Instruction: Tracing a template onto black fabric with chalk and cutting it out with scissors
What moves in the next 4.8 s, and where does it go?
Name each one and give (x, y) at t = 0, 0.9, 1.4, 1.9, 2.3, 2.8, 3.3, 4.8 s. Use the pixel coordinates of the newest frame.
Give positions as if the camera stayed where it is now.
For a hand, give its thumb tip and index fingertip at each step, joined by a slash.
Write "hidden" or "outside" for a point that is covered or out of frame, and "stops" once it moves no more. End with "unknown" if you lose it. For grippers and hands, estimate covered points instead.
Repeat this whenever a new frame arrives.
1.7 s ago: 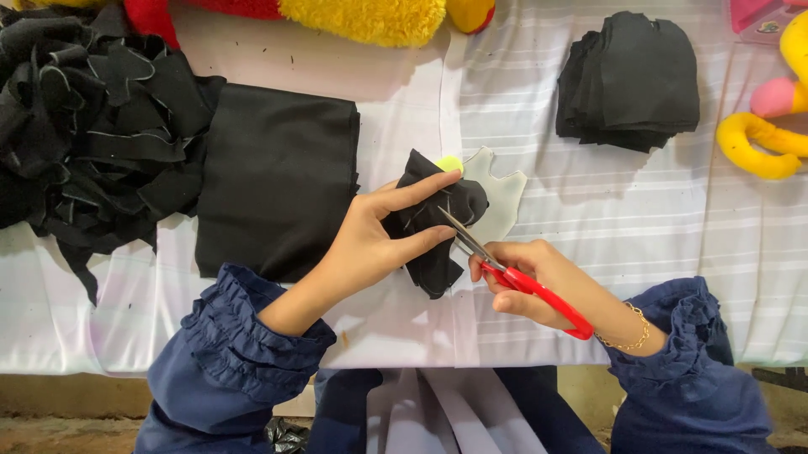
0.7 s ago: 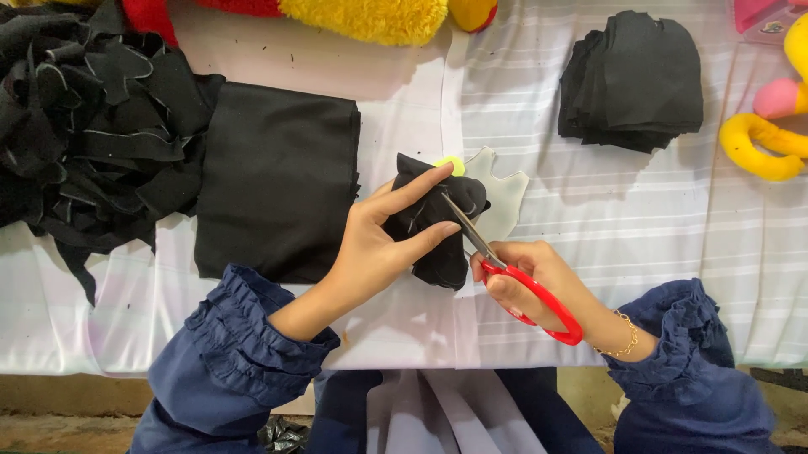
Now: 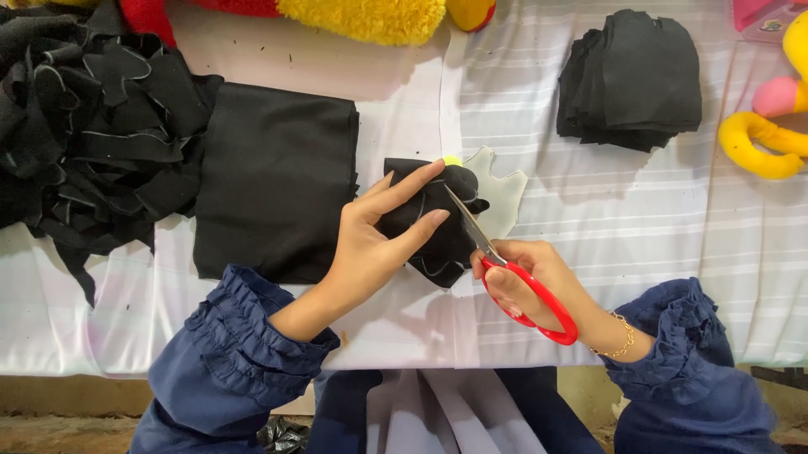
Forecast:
red-handled scissors: (499, 266) (498, 269) (501, 270) (497, 265) (496, 263) (523, 271) (526, 284) (533, 255)
chalk-marked black fabric piece: (431, 214) (430, 207) (433, 211) (441, 215) (441, 214) (439, 214) (445, 235) (397, 219)
left hand: (446, 216)/(437, 160) (443, 216)/(432, 155) (441, 215)/(427, 153) (460, 237)/(447, 164) (464, 240)/(441, 157) (453, 232)/(449, 165) (451, 265)/(473, 203) (385, 169)/(384, 158)
right hand: (483, 269)/(479, 284) (489, 294)/(470, 286) (482, 298)/(472, 285) (479, 272)/(471, 283) (478, 267)/(477, 291) (511, 303)/(518, 294) (506, 329)/(524, 305) (504, 268)/(499, 274)

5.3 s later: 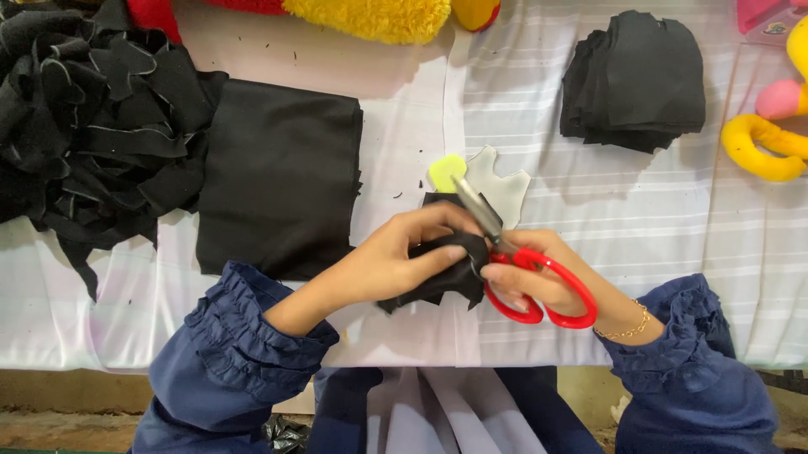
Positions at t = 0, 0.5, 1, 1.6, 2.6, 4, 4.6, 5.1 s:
red-handled scissors: (511, 256) (523, 248) (512, 269) (514, 271) (515, 268) (514, 273) (511, 272) (508, 270)
chalk-marked black fabric piece: (442, 262) (452, 250) (411, 217) (414, 216) (416, 218) (419, 222) (428, 228) (426, 224)
left hand: (464, 243)/(486, 230) (470, 262)/(478, 255) (434, 198)/(436, 162) (447, 216)/(450, 169) (447, 229)/(453, 172) (449, 224)/(461, 174) (454, 243)/(465, 185) (453, 236)/(457, 172)
right hand: (487, 275)/(483, 281) (496, 262)/(487, 264) (508, 288)/(477, 294) (498, 294)/(485, 293) (500, 290)/(511, 299) (505, 303)/(493, 298) (489, 295)/(498, 300) (491, 279)/(484, 292)

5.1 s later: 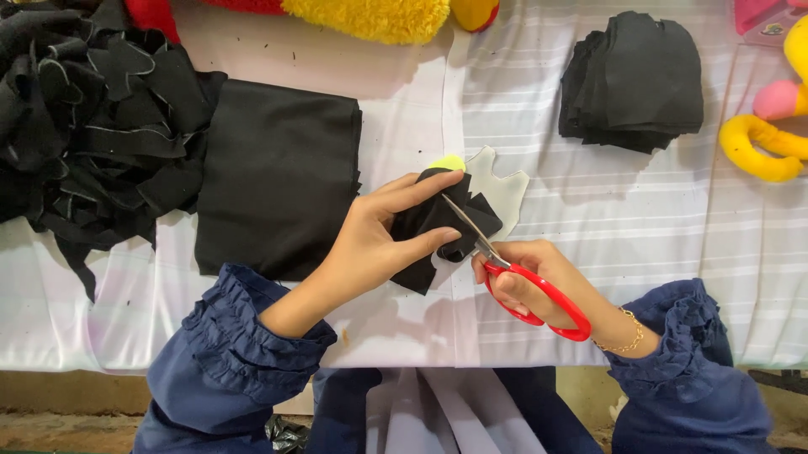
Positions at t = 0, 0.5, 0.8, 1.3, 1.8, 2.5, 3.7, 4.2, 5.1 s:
red-handled scissors: (508, 270) (510, 270) (513, 272) (515, 272) (512, 270) (562, 230) (557, 231) (561, 228) (505, 270)
chalk-marked black fabric piece: (425, 223) (422, 220) (423, 222) (425, 224) (427, 223) (432, 232) (450, 242) (454, 248) (420, 209)
left hand: (453, 236)/(457, 172) (438, 216)/(443, 163) (441, 223)/(455, 171) (443, 227)/(456, 174) (449, 228)/(455, 172) (458, 246)/(453, 153) (463, 251)/(471, 233) (441, 240)/(468, 246) (434, 208)/(443, 158)
right hand: (491, 279)/(483, 292) (499, 286)/(484, 292) (502, 300)/(498, 296) (493, 292)/(496, 298) (488, 275)/(489, 292) (512, 241)/(521, 213) (501, 246)/(517, 219) (506, 239)/(525, 212) (493, 291)/(481, 298)

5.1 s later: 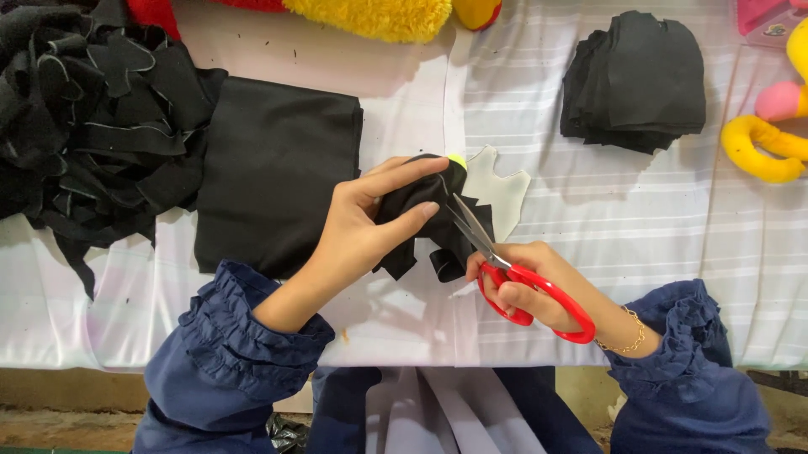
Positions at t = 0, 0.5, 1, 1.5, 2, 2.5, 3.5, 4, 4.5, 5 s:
chalk-marked black fabric piece: (422, 209) (430, 218) (431, 217) (420, 219) (425, 237) (425, 237) (411, 192) (439, 212) (441, 212) (445, 202)
left hand: (436, 208)/(445, 158) (451, 224)/(460, 171) (455, 224)/(458, 168) (445, 215)/(454, 167) (451, 249)/(471, 196) (451, 257)/(471, 193) (364, 149)/(382, 120) (425, 199)/(429, 186) (422, 193)/(425, 186) (415, 186)/(414, 160)
right hand: (494, 292)/(482, 298) (489, 283)/(491, 298) (487, 271)/(483, 291) (503, 308)/(467, 289) (487, 305)/(480, 292) (479, 293)/(479, 288) (496, 276)/(492, 288) stops

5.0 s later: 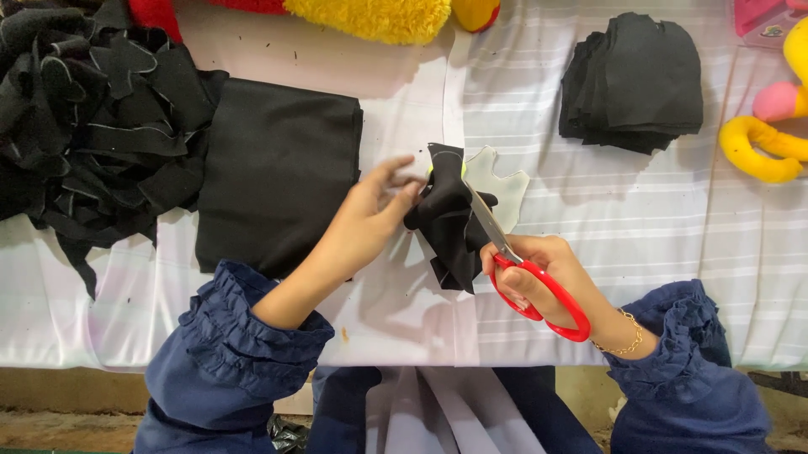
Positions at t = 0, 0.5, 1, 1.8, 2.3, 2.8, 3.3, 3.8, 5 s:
chalk-marked black fabric piece: (444, 202) (416, 200) (425, 212) (426, 203) (432, 206) (435, 208) (433, 209) (430, 199) (415, 198)
left hand: (415, 186)/(414, 161) (432, 183)/(425, 165) (423, 205)/(438, 127) (449, 221)/(447, 158) (458, 224)/(440, 157) (457, 225)/(433, 161) (455, 226)/(431, 169) (442, 210)/(426, 154) (417, 182)/(387, 126)
right hand: (496, 274)/(488, 283) (493, 278)/(490, 288) (491, 274)/(491, 283) (500, 299)/(476, 292) (492, 289)/(469, 289) (492, 270)/(474, 285) (489, 261)/(477, 281) (495, 283)/(465, 285) (489, 277)/(472, 279)

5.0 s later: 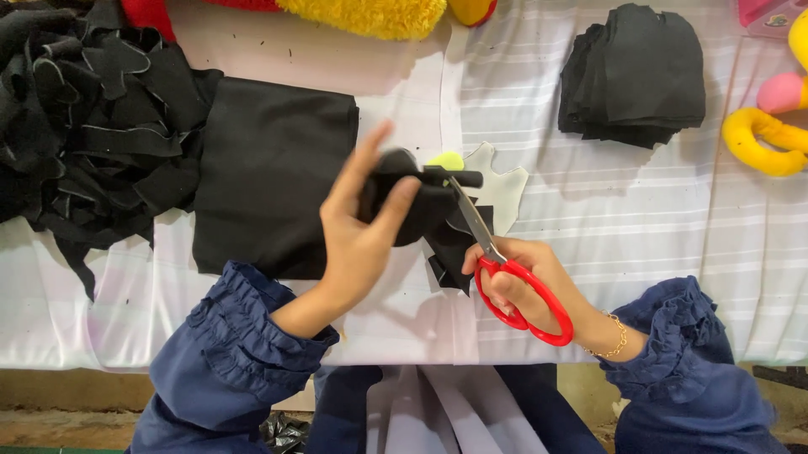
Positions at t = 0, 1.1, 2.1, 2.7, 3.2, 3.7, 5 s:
red-handled scissors: (499, 264) (525, 244) (500, 265) (508, 264) (506, 258) stops
chalk-marked black fabric piece: (410, 197) (449, 227) (402, 189) (418, 202) (416, 204) (415, 204) (429, 208)
left hand: (412, 181)/(380, 124) (455, 227)/(465, 180) (421, 177)/(417, 146) (442, 214)/(448, 171) (445, 219)/(443, 154) (442, 217)/(437, 146) (460, 234)/(441, 135)
right hand: (486, 276)/(470, 278) (495, 242)/(496, 258) (496, 283)/(444, 264) (496, 283)/(460, 273) (490, 268)/(478, 286) (497, 277)/(483, 289) (488, 259)/(483, 286)

